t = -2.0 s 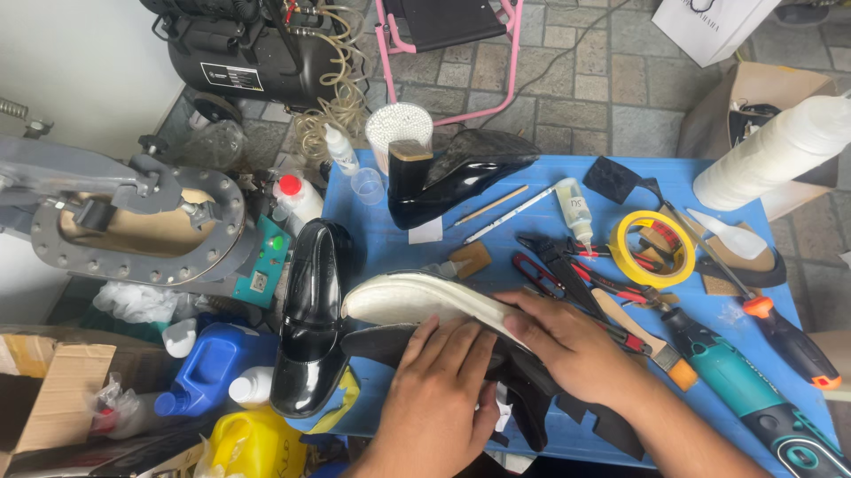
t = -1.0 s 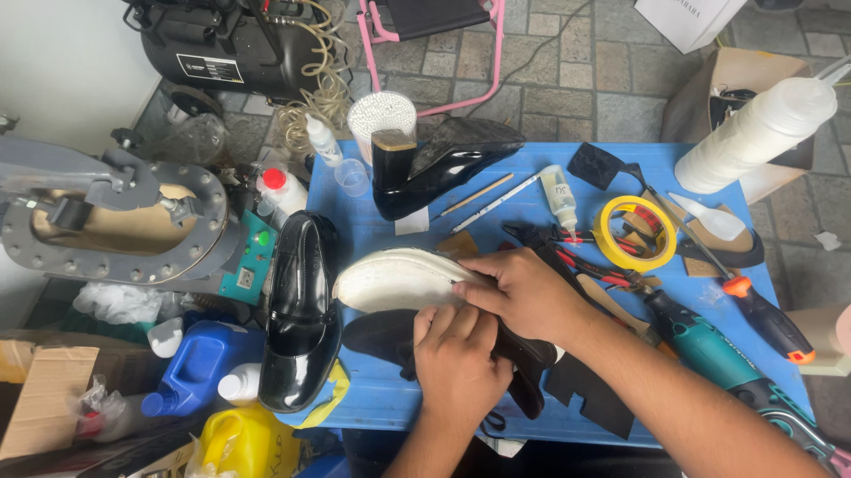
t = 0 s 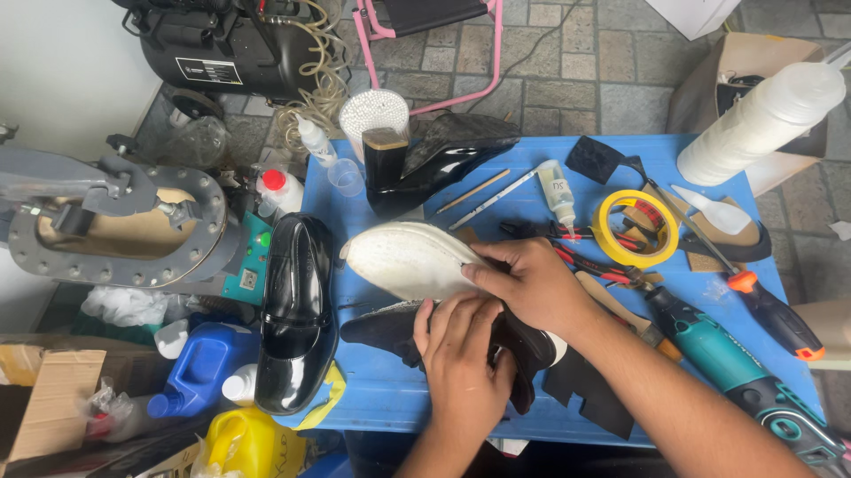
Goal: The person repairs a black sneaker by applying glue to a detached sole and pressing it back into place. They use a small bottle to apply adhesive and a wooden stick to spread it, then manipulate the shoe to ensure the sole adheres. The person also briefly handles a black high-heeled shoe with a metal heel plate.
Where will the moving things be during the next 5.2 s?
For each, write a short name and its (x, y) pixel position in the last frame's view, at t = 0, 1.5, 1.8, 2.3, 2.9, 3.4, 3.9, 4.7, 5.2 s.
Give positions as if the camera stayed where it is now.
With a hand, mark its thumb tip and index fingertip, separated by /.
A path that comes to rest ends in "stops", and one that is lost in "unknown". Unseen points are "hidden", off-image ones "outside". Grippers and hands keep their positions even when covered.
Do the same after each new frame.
black sneaker with white sole: (445, 305) (466, 295) (469, 292) (468, 293) (470, 290) (469, 291) (441, 319) (451, 346) (452, 345)
left hand: (503, 347)/(496, 303) (521, 349)/(519, 325) (519, 350)/(510, 349) (524, 345)/(522, 308) (519, 349)/(522, 333) (528, 346)/(524, 341) (487, 399)/(494, 384) (469, 435)/(482, 414) (474, 441)/(471, 424)
right hand: (469, 272)/(464, 250) (491, 264)/(493, 241) (492, 262)/(496, 241) (497, 261)/(500, 240) (496, 263)/(497, 242) (498, 258)/(495, 252) (551, 457)/(503, 360) outside/(522, 422) outside/(526, 422)

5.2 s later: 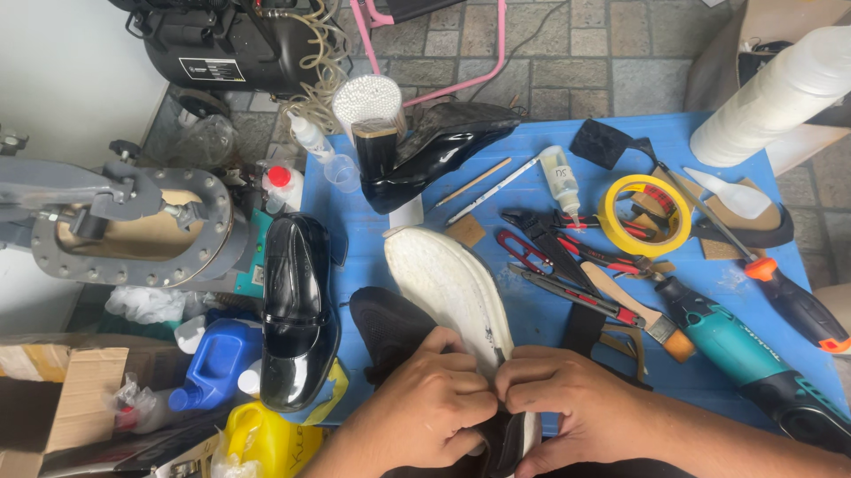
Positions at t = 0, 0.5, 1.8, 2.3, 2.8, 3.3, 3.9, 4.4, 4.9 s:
left hand: (474, 438)/(469, 421) (478, 438)/(469, 420) (499, 417)/(505, 396) (494, 416)/(503, 397) (497, 415)/(483, 409) (505, 415)/(500, 396) (498, 415)/(506, 401) (486, 433)/(466, 417) (521, 407)/(525, 400)
right hand: outside/(525, 418) (524, 469)/(525, 415) (528, 469)/(521, 391) (525, 460)/(519, 404) (525, 447)/(542, 397) (531, 444)/(505, 383) (527, 456)/(520, 402) (527, 447)/(543, 405) (539, 444)/(521, 401)

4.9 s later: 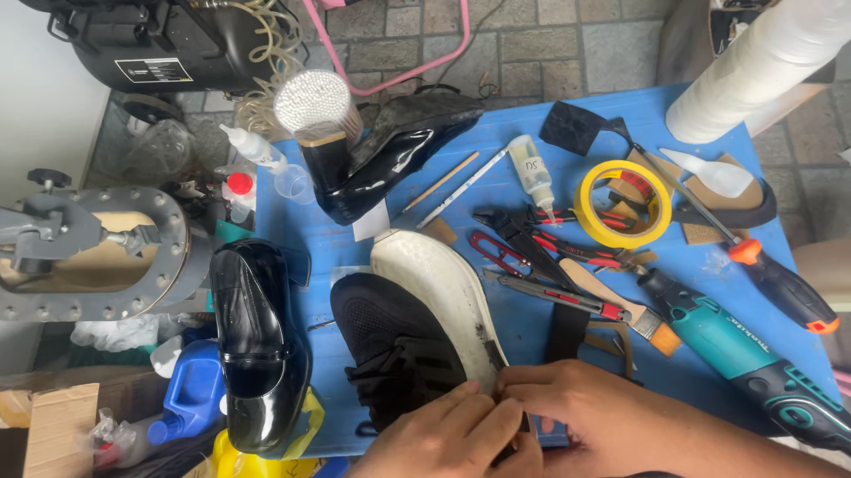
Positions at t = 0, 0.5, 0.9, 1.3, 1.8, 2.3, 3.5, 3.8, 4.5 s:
black sneaker with white sole: (425, 352) (416, 349) (419, 349) (421, 344) (413, 330) (407, 334) (420, 347) (423, 347) (443, 363)
small clear dropper bottle: (344, 274) (344, 274) (344, 274) (344, 274) (344, 274) (344, 274) (344, 274) (344, 274) (355, 253)
left hand: (506, 440)/(508, 435) (494, 452)/(488, 438) (488, 447)/(475, 434) (480, 441)/(469, 426) (508, 391)/(497, 386) (494, 418)/(508, 405) (487, 436)/(475, 426) (482, 433)/(463, 420) (358, 280)/(336, 263)
right hand: (529, 475)/(507, 428) (520, 476)/(507, 423) (520, 472)/(538, 423) (513, 463)/(539, 425) (529, 417)/(520, 397) (523, 416)/(532, 392) (515, 446)/(549, 417) (513, 441)/(550, 414) (573, 454)/(579, 419)

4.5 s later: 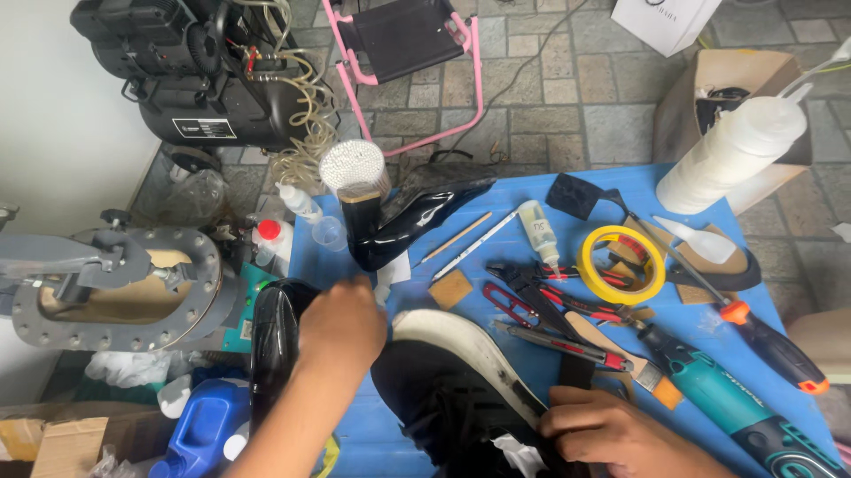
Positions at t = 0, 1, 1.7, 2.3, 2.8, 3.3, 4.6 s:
black sneaker with white sole: (455, 398) (513, 400) (476, 389) (482, 388) (527, 412) (523, 405) (498, 383)
small clear dropper bottle: (382, 291) (583, 206) (592, 201) stops
small white glue bottle: (300, 202) (300, 202) (306, 202) (254, 170) (643, 240) hidden (617, 238)
left hand: (377, 316)/(358, 299) (580, 220)/(580, 191) (303, 195)/(239, 162) (270, 172)/(236, 150) (638, 248)/(639, 217) (610, 236)/(620, 206) outside/(561, 460)
right hand: outside/(583, 460) (605, 461)/(560, 415) (581, 461)/(552, 416) (596, 458)/(559, 420) (597, 467)/(561, 426) (602, 474)/(562, 419) outside/(595, 477)

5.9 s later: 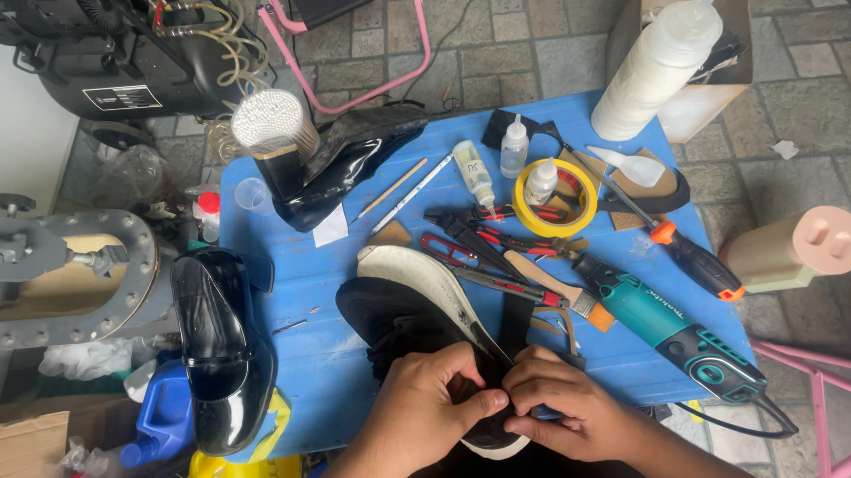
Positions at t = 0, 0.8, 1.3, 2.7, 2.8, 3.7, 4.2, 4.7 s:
black sneaker with white sole: (425, 339) (423, 334) (419, 368) (396, 364) (395, 365) stops
small clear dropper bottle: (513, 149) (513, 149) (513, 149) (572, 148) (568, 179) (546, 350) (541, 353) (540, 355)
left hand: (502, 397)/(477, 389) (465, 427)/(496, 404) (505, 394)/(513, 346) (482, 390)/(492, 362) (477, 390)/(488, 362) (468, 398)/(470, 373) stops
right hand: (509, 435)/(515, 415) (504, 458)/(502, 381) (541, 404)/(507, 326) (592, 164)/(574, 133) (605, 186)/(560, 163) (553, 376)/(544, 331) stops

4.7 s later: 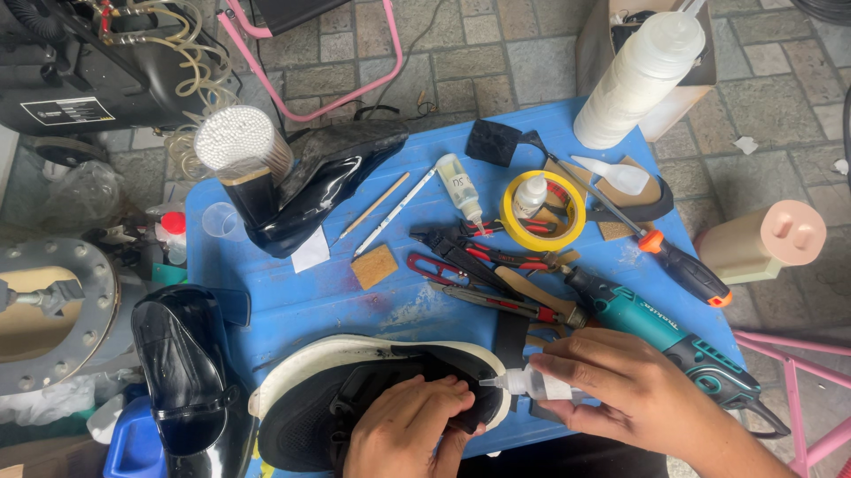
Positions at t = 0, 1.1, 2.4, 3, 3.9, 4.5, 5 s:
small clear dropper bottle: (535, 384) (508, 313) (420, 190) stops
thin wooden stick: (374, 204) (374, 204) (395, 185) (424, 249) (482, 377) (480, 374) (478, 366)
left hand: (460, 426)/(460, 404) (476, 439)/(466, 407) (471, 441)/(475, 403) (480, 440)/(468, 402) (475, 424)/(469, 391) (477, 428)/(471, 395) (474, 420)/(470, 394)
right hand: (549, 407)/(539, 363) (501, 340)/(498, 281) (368, 236)/(364, 230) (422, 319)/(404, 296) (506, 404)/(498, 374) (499, 398)/(495, 374) (497, 388)/(499, 374)

